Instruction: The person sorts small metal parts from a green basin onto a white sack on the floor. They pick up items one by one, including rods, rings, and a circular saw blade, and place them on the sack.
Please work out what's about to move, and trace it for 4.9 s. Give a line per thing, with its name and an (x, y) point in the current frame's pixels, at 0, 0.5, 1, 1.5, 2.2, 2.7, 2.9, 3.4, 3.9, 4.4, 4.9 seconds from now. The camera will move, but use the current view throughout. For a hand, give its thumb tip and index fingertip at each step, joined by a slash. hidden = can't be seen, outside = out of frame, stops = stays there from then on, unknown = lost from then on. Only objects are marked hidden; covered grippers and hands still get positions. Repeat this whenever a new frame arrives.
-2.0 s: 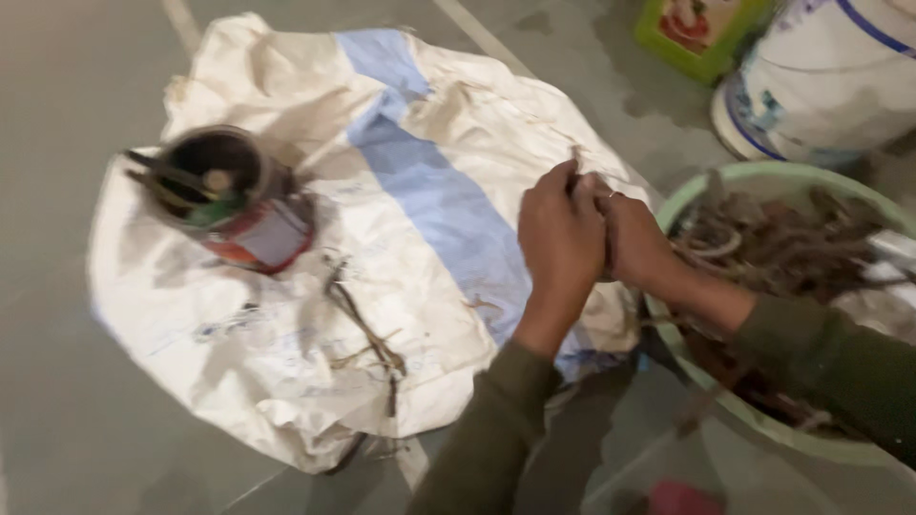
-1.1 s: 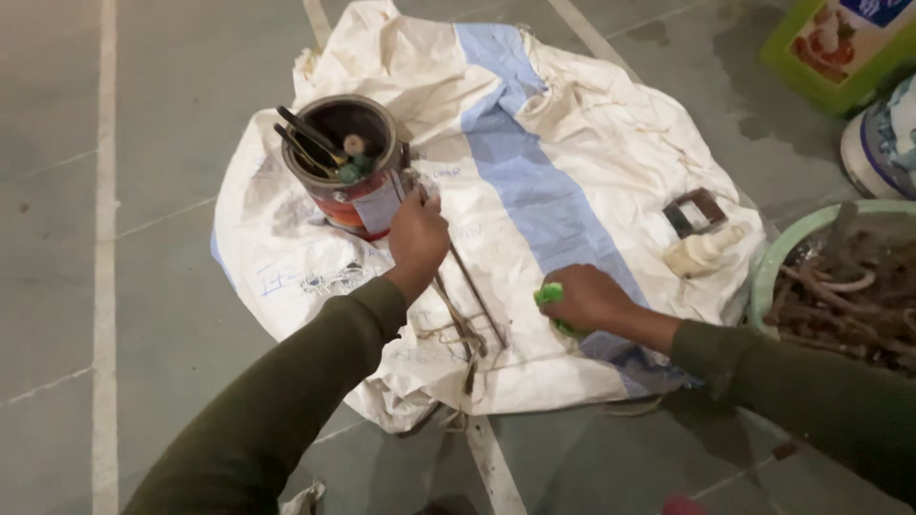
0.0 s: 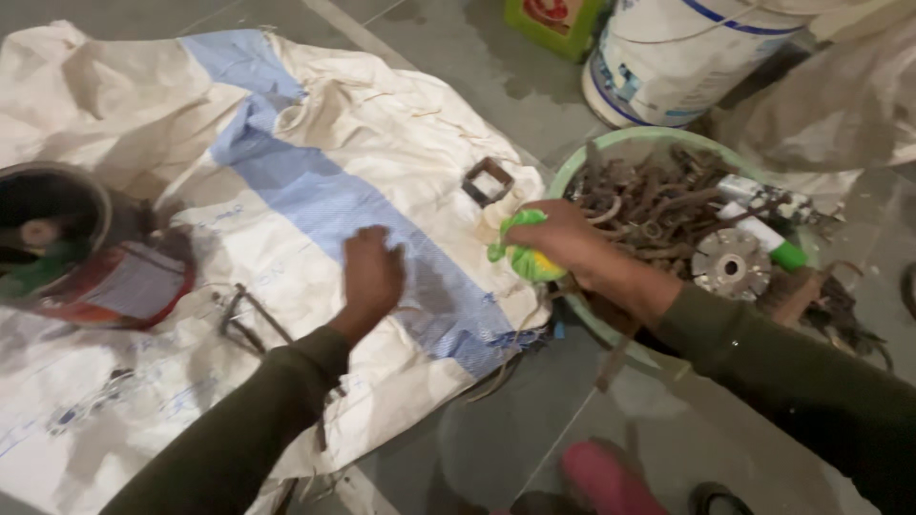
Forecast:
green and yellow cloth: (527, 250) (644, 194) (610, 228) (663, 210) (678, 216) (683, 214) (677, 212) (660, 196) (620, 212) (576, 191) (524, 172)
coiled rusty metal hook: (601, 209) (601, 209) (596, 217) (604, 203) (619, 208) (624, 215) (615, 206) (607, 176) (568, 182) (507, 171) (479, 163)
left hand: (397, 250)/(386, 235) (570, 225)/(573, 222) (573, 233)/(580, 215) (550, 219)/(561, 202) (599, 232)/(603, 215) (614, 236)/(618, 228) (617, 220)/(608, 221) (570, 168)/(575, 194) (519, 160)/(533, 183) (466, 160)/(487, 172) (454, 165)/(464, 165)
right hand: (510, 238)/(508, 236) (626, 196)/(632, 173) (615, 238)/(613, 227) (644, 195)/(664, 206) (651, 197)/(660, 189) (664, 190)/(685, 194) (655, 189)/(678, 196) (640, 158)/(638, 167) (599, 176)/(589, 189) (554, 156)/(551, 165) (506, 145)/(507, 152)

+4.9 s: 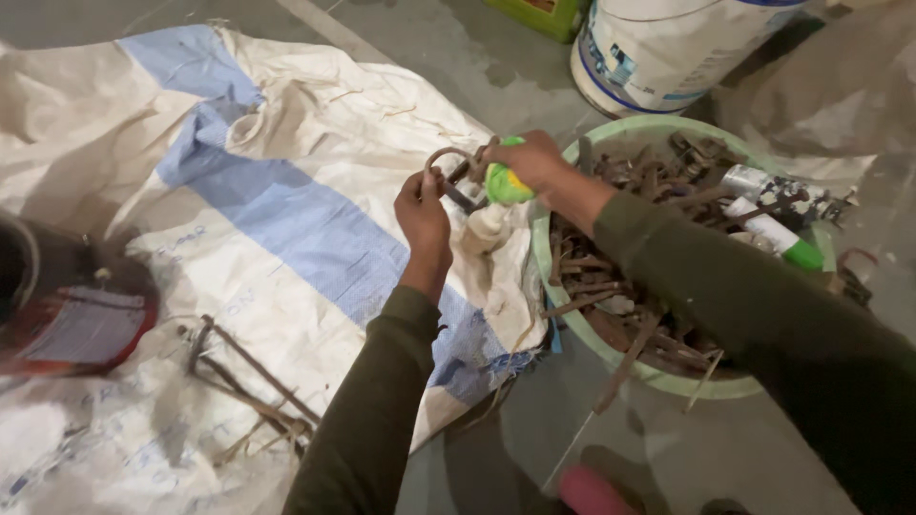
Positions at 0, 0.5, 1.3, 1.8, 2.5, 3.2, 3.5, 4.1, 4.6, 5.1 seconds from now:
green and yellow cloth: (505, 179) (518, 171) (682, 178) (688, 204) (719, 108) (565, 246) (597, 157) (621, 157) (592, 187) (592, 185)
coiled rusty metal hook: (455, 172) (471, 178) (469, 187) stops
flat rusty metal bar: (630, 358) (630, 358) (630, 358) (662, 304) (617, 223) (542, 257) (547, 230) (567, 234) (563, 242) (546, 228)
left hand: (429, 174)/(440, 173) (449, 196)/(441, 187) (561, 275)/(547, 261) (640, 337)/(627, 330) (615, 258)/(606, 229) (546, 257)/(550, 249) (532, 269)/(532, 255) (550, 278)/(546, 266) (551, 270)/(564, 274) (529, 265)/(551, 257)
right hand: (484, 151)/(486, 158) (497, 148)/(515, 140) (667, 141)/(662, 149) (662, 174)/(659, 169) (760, 47)/(730, 54) (566, 253)/(553, 222) (607, 156)/(611, 131) (620, 164)/(620, 133) (596, 193)/(595, 157) (598, 187)/(597, 154)

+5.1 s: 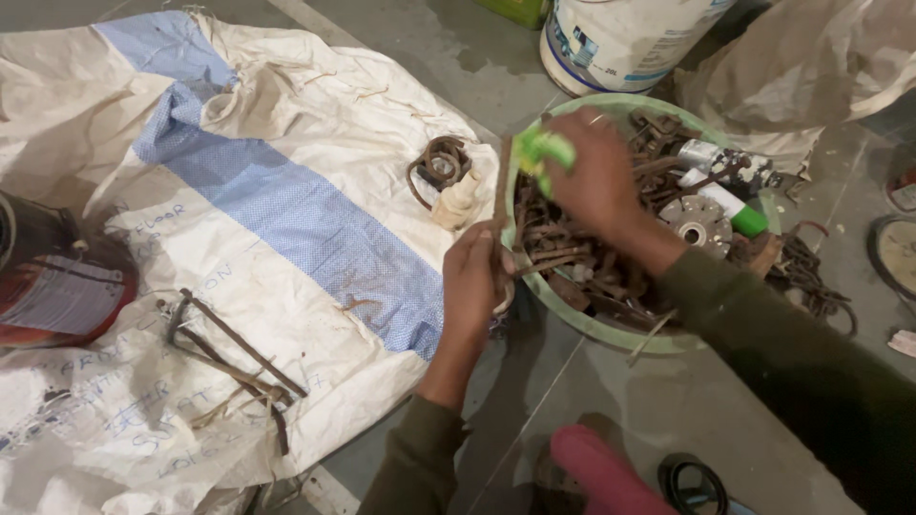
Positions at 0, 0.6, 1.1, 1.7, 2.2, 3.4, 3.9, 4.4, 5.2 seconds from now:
green and yellow cloth: (541, 152) (508, 186) (440, 223) (355, 301) (355, 295) (664, 227) (657, 147) (587, 130) (525, 177)
flat rusty metal bar: (501, 196) (468, 202) (322, 238) (218, 335) (235, 357) stops
silver circular saw blade: hidden (688, 236) (688, 236) (688, 236) (688, 236) (681, 249) (621, 185) (531, 194) (491, 198)
left hand: (485, 232)/(507, 224) (468, 232)/(485, 229) (353, 253)/(343, 250) (246, 343)/(219, 337) (282, 311)/(250, 291) (576, 238)/(577, 216) (583, 229)/(566, 197) (520, 218)/(524, 217) (480, 219)/(487, 213)
right hand: (546, 154)/(543, 121) (514, 193)/(505, 163) (439, 248)/(439, 209) (369, 310)/(340, 289) (365, 300)/(342, 283) (676, 225)/(659, 193) (658, 145)/(656, 132) (588, 119)/(595, 91) (523, 168)/(527, 141)

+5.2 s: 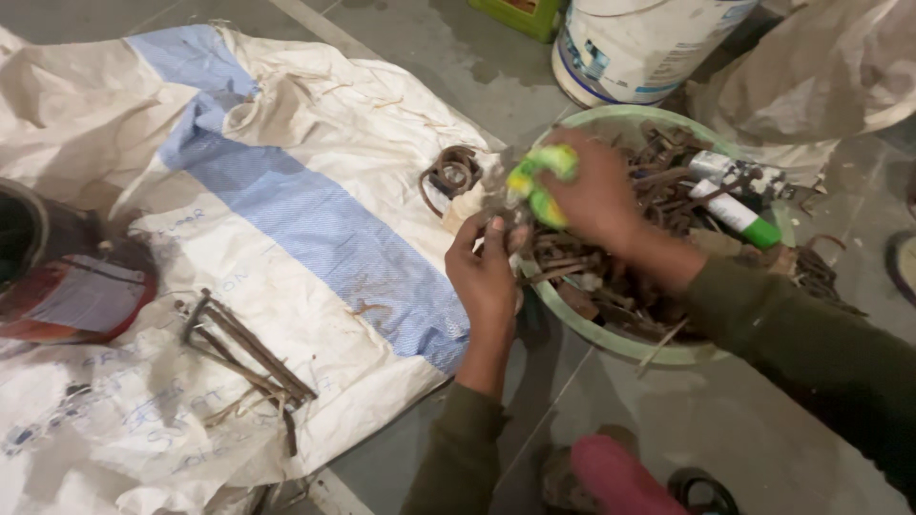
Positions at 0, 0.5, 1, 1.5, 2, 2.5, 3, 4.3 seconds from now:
green and yellow cloth: (541, 179) (559, 164) (510, 158) (345, 207) (203, 227) (238, 219) (258, 218) (670, 177)
silver circular saw blade: (508, 197) (473, 212) (452, 219) (261, 254) outside outside hidden hidden
left hand: (496, 218)/(503, 214) (455, 227)/(429, 214) (421, 202)/(415, 183) (246, 246)/(251, 232) outside outside outside/(3, 164) (645, 216)/(630, 171)
right hand: (540, 170)/(544, 144) (559, 155)/(563, 136) (506, 154)/(510, 123) (353, 215)/(330, 195) (197, 233)/(200, 203) (228, 201)/(238, 199) (251, 194)/(252, 197) (660, 144)/(656, 140)

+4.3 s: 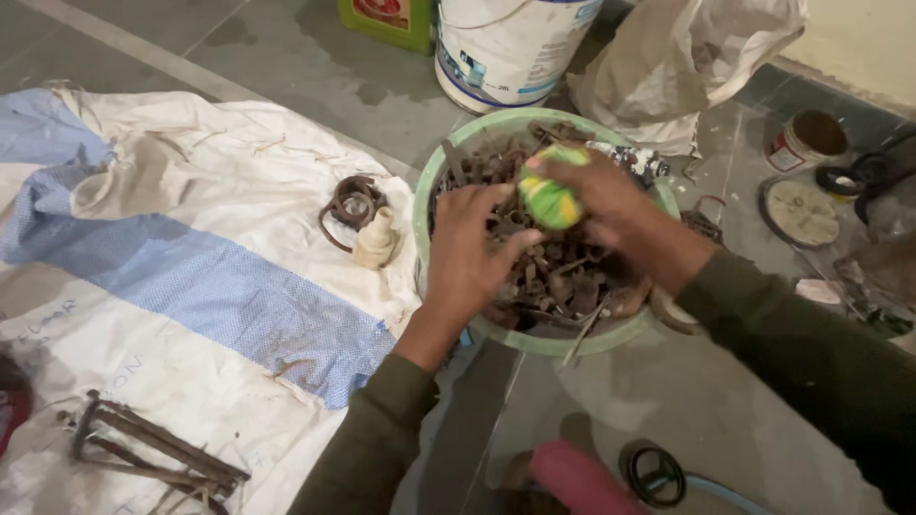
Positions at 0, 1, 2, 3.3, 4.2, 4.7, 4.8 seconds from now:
green and yellow cloth: (551, 192) (549, 187) (580, 165) (404, 173) (497, 172) (555, 199) (560, 201)
rusty curved metal ring: hidden hidden (480, 247) (345, 215) (318, 211) (330, 220) (330, 220)
rusty brown cutting disc: hidden hidden hidden (485, 313) (485, 313) (543, 316) (546, 313)
left hand: (531, 237)/(508, 198) (506, 254)/(505, 229) (472, 258)/(477, 240) (329, 217)/(323, 208) (357, 213)/(349, 198) (542, 317)/(549, 305) (541, 313)/(549, 309)
right hand: (534, 163)/(532, 158) (548, 210)/(540, 172) (559, 169)/(569, 150) (381, 172)/(378, 155) (471, 162)/(474, 156) (530, 195)/(535, 190) (535, 195)/(537, 189)

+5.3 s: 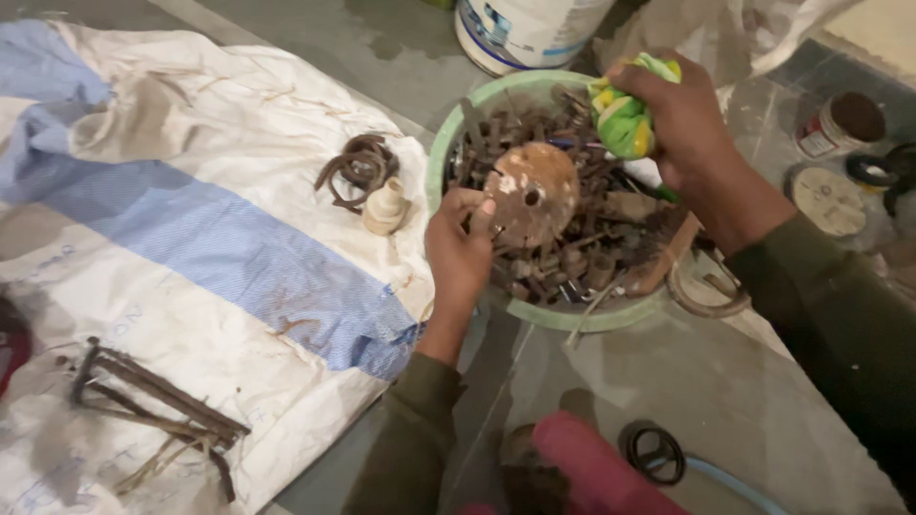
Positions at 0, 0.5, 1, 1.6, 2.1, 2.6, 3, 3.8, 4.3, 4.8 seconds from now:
green and yellow cloth: (627, 112) (477, 221) (542, 126) (534, 145) (538, 141) (566, 135) (576, 135) (573, 142) (564, 145) (576, 144)
rusty brown cutting disc: (531, 196) (491, 170) (416, 164) (340, 137) (331, 148) stops
wide rusty metal washer: hidden hidden hidden hidden hidden hidden (506, 261) (505, 215) (480, 194) (402, 169)
left hand: (490, 205)/(487, 207) (451, 212)/(454, 208) (392, 191)/(391, 195) (332, 152)/(324, 157) (367, 169)/(363, 163) (495, 233)/(488, 218) (494, 276)/(512, 265) (490, 218)/(487, 213) (472, 207)/(466, 203) (402, 175)/(395, 178)
right hand: (619, 76)/(621, 72) (493, 237)/(471, 189) (537, 125)/(541, 96) (524, 141)/(527, 117) (528, 136)/(533, 111) (556, 127)/(559, 101) (567, 126)/(571, 102) (564, 130)/(563, 102) (553, 136)/(554, 117) (565, 135)/(564, 113)

